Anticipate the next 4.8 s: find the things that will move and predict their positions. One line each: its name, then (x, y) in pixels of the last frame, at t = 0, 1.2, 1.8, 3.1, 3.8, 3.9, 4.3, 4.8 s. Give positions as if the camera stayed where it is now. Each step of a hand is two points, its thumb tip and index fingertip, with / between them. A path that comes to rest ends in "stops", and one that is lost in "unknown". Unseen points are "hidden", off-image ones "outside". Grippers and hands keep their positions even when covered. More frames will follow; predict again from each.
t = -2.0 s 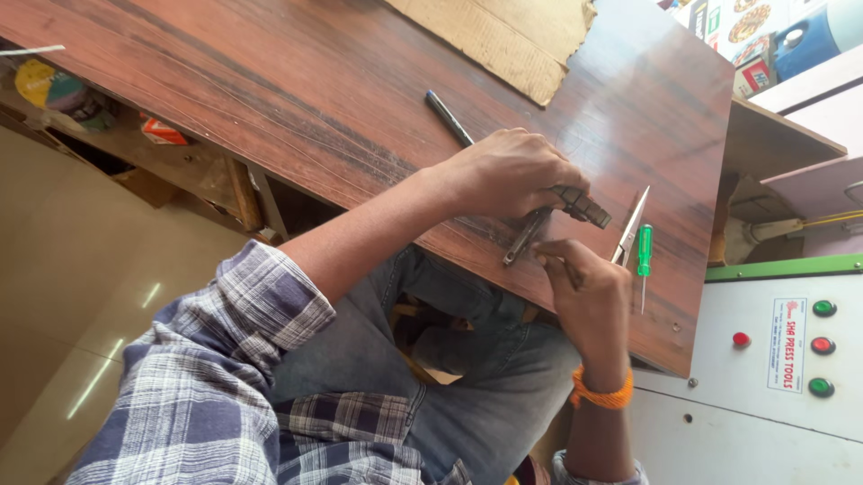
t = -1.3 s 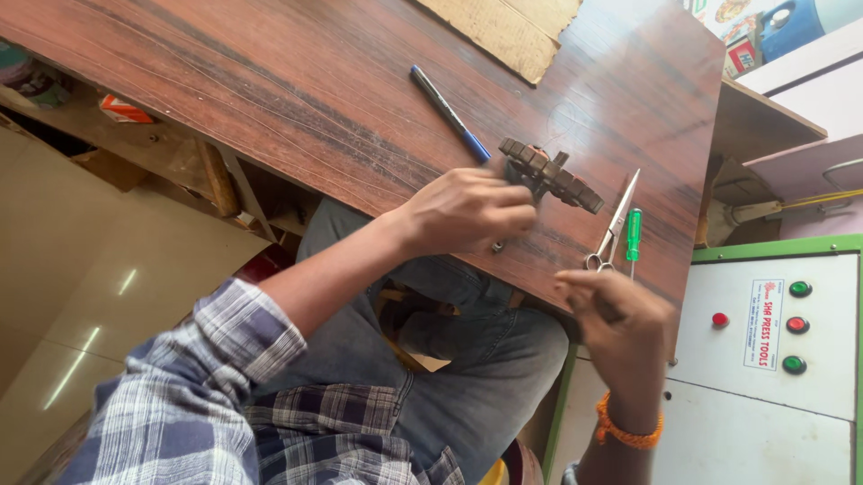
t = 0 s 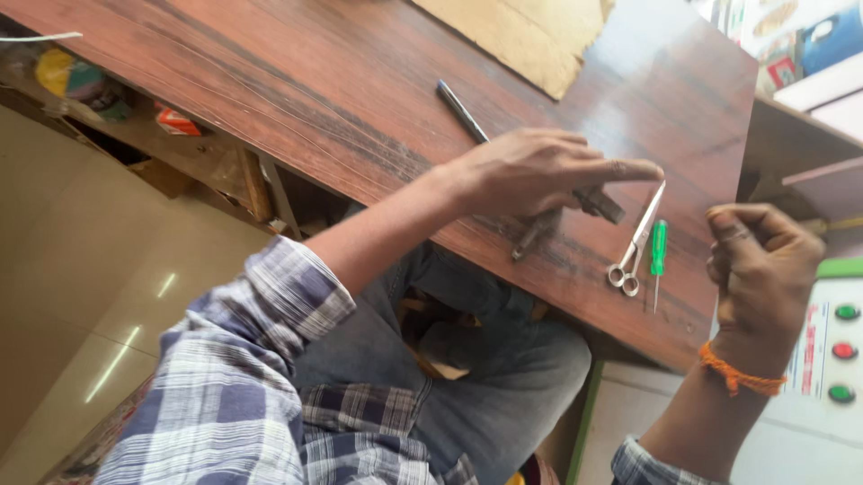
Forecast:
thin copper wire: (688, 197) (556, 250) (521, 291) (616, 184) (565, 249) (541, 255) (509, 267) (506, 278)
left hand: (591, 199)/(662, 163) (550, 220)/(577, 200) (537, 238)/(542, 238) (561, 205)/(550, 192) (550, 209)/(583, 187) (543, 207)/(583, 188) (540, 205)/(580, 183) (544, 211)/(612, 171)
right hand: (713, 208)/(714, 211) (559, 271)/(559, 262) (532, 296)/(525, 288) (624, 180)/(630, 178) (569, 259)/(568, 255) (545, 264)/(545, 258) (516, 274)/(519, 268) (516, 284)/(515, 277)

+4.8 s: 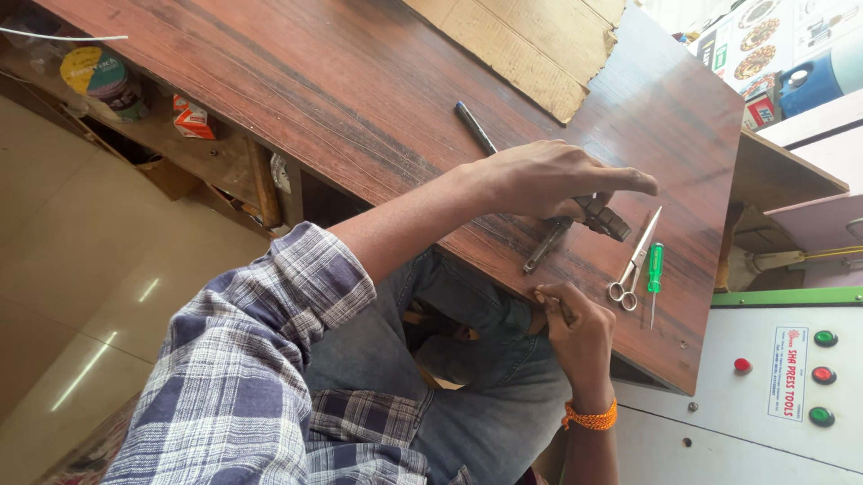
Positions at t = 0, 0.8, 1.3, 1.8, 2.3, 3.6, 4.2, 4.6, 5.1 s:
thin copper wire: (535, 287) (533, 294) (532, 298) (533, 292) (549, 288) (536, 284) (613, 198) (610, 187) (622, 179)
left hand: (582, 220)/(665, 180) (580, 215)/(673, 191) (543, 243)/(549, 239) (552, 235)/(561, 233) (558, 229)/(572, 228) (539, 230)/(542, 225) (572, 225)/(571, 224) (586, 214)/(586, 218) (585, 227)/(579, 224)
right hand: (546, 294)/(545, 286) (549, 302)/(540, 296) (539, 306)/(537, 297) (543, 302)/(537, 293) (554, 302)/(552, 291) (547, 299)/(546, 289) (642, 179)/(645, 181) (626, 167)/(633, 167) (647, 151)/(652, 141)

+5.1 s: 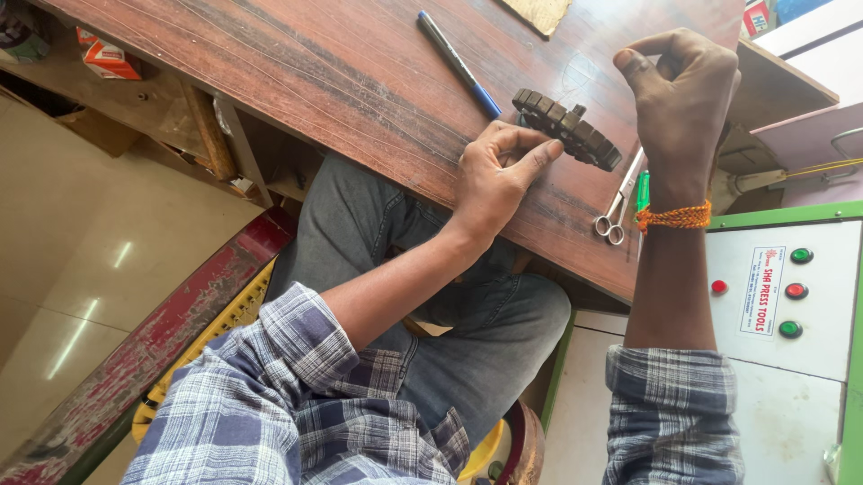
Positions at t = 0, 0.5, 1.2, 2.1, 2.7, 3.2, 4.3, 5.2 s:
thin copper wire: (596, 89) (604, 109) (745, 163) (506, 275) (593, 112) (597, 97) (704, 238) (624, 203)
left hand: (555, 148)/(550, 145) (561, 135)/(553, 137) (572, 152)/(619, 113) (545, 169)/(542, 163) (544, 164)/(542, 157) (549, 142)/(545, 140) (568, 132)/(591, 121) (537, 182)/(535, 171)
right hand: (624, 52)/(629, 40) (631, 95)/(642, 86) (805, 191)/(802, 201) (518, 285)/(512, 278) (627, 85)/(637, 81) (622, 81)/(629, 81) (703, 260)/(705, 251) (662, 217)/(666, 207)

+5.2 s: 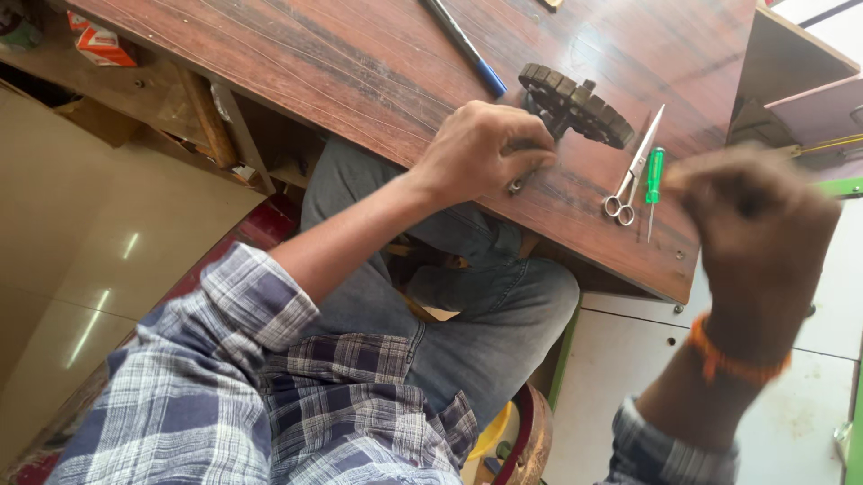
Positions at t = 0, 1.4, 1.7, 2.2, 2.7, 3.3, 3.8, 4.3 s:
thin copper wire: (641, 179) (766, 119) (706, 192) (591, 248) (503, 267) (666, 146) (607, 62) (650, 91)
left hand: (549, 161)/(546, 148) (584, 120)/(649, 86) (580, 117)/(608, 106) (577, 125)/(600, 107) (587, 110)/(655, 121) (539, 173)/(539, 157) (558, 150)/(553, 152) (576, 117)/(574, 113)
right hand: (682, 192)/(686, 182) (813, 130)/(816, 141) (736, 209)/(740, 208) (601, 266)/(600, 257) (510, 274)/(503, 268) (705, 148)/(712, 152) (643, 16)/(653, 15) (673, 85)/(682, 81)

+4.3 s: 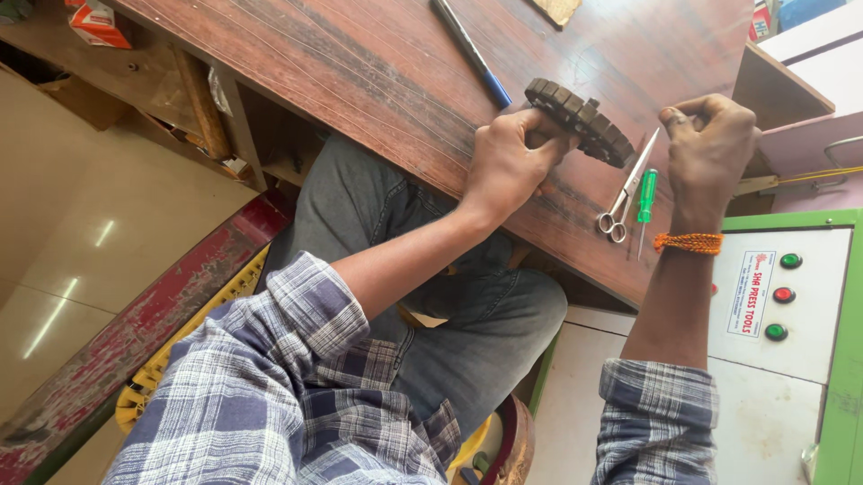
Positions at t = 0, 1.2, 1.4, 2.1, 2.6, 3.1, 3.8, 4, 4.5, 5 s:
thin copper wire: (645, 119) (580, 274) (489, 253) (608, 236) (605, 95) (644, 112) (723, 179) (627, 183) (548, 251) (517, 263)
left hand: (573, 139)/(571, 135) (576, 131)/(611, 117) (580, 137)/(649, 90) (551, 160)/(554, 153) (557, 146)/(558, 143) (582, 134)/(577, 121) (571, 143)/(610, 123) (570, 147)/(603, 123) (567, 144)/(604, 114) (587, 142)/(629, 151)
right hand: (666, 115)/(675, 112) (587, 293)/(587, 286) (489, 260)/(494, 256) (630, 244)/(634, 241) (637, 70)/(642, 75) (665, 111)/(672, 117) (783, 177)/(779, 191) (639, 230)/(647, 239) (554, 256)/(557, 253) (523, 268)/(523, 260)

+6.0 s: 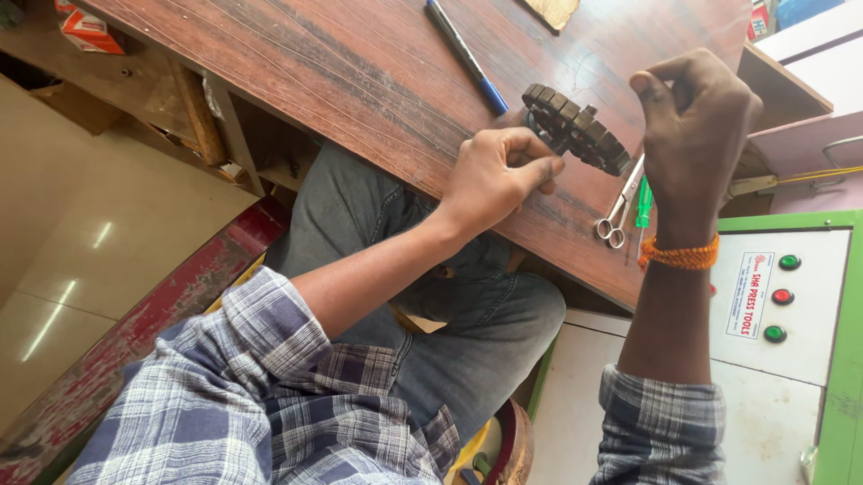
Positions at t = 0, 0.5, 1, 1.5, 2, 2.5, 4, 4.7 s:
thin copper wire: (610, 106) (638, 111) (738, 137) (570, 251) hidden hidden (637, 128) (612, 198)
left hand: (555, 163)/(551, 169) (570, 139)/(569, 142) (576, 138)/(642, 105) (570, 122)/(624, 87) (564, 114)/(670, 78) (579, 124)/(661, 86) (603, 151)/(615, 122) (569, 161)/(611, 130)
right hand: (642, 80)/(649, 87) (659, 101)/(671, 98) (779, 143)/(770, 157) (576, 261)/(581, 254) (609, 199)/(594, 190) (550, 216)/(541, 195) (642, 126)/(648, 128) (620, 203)/(618, 198)

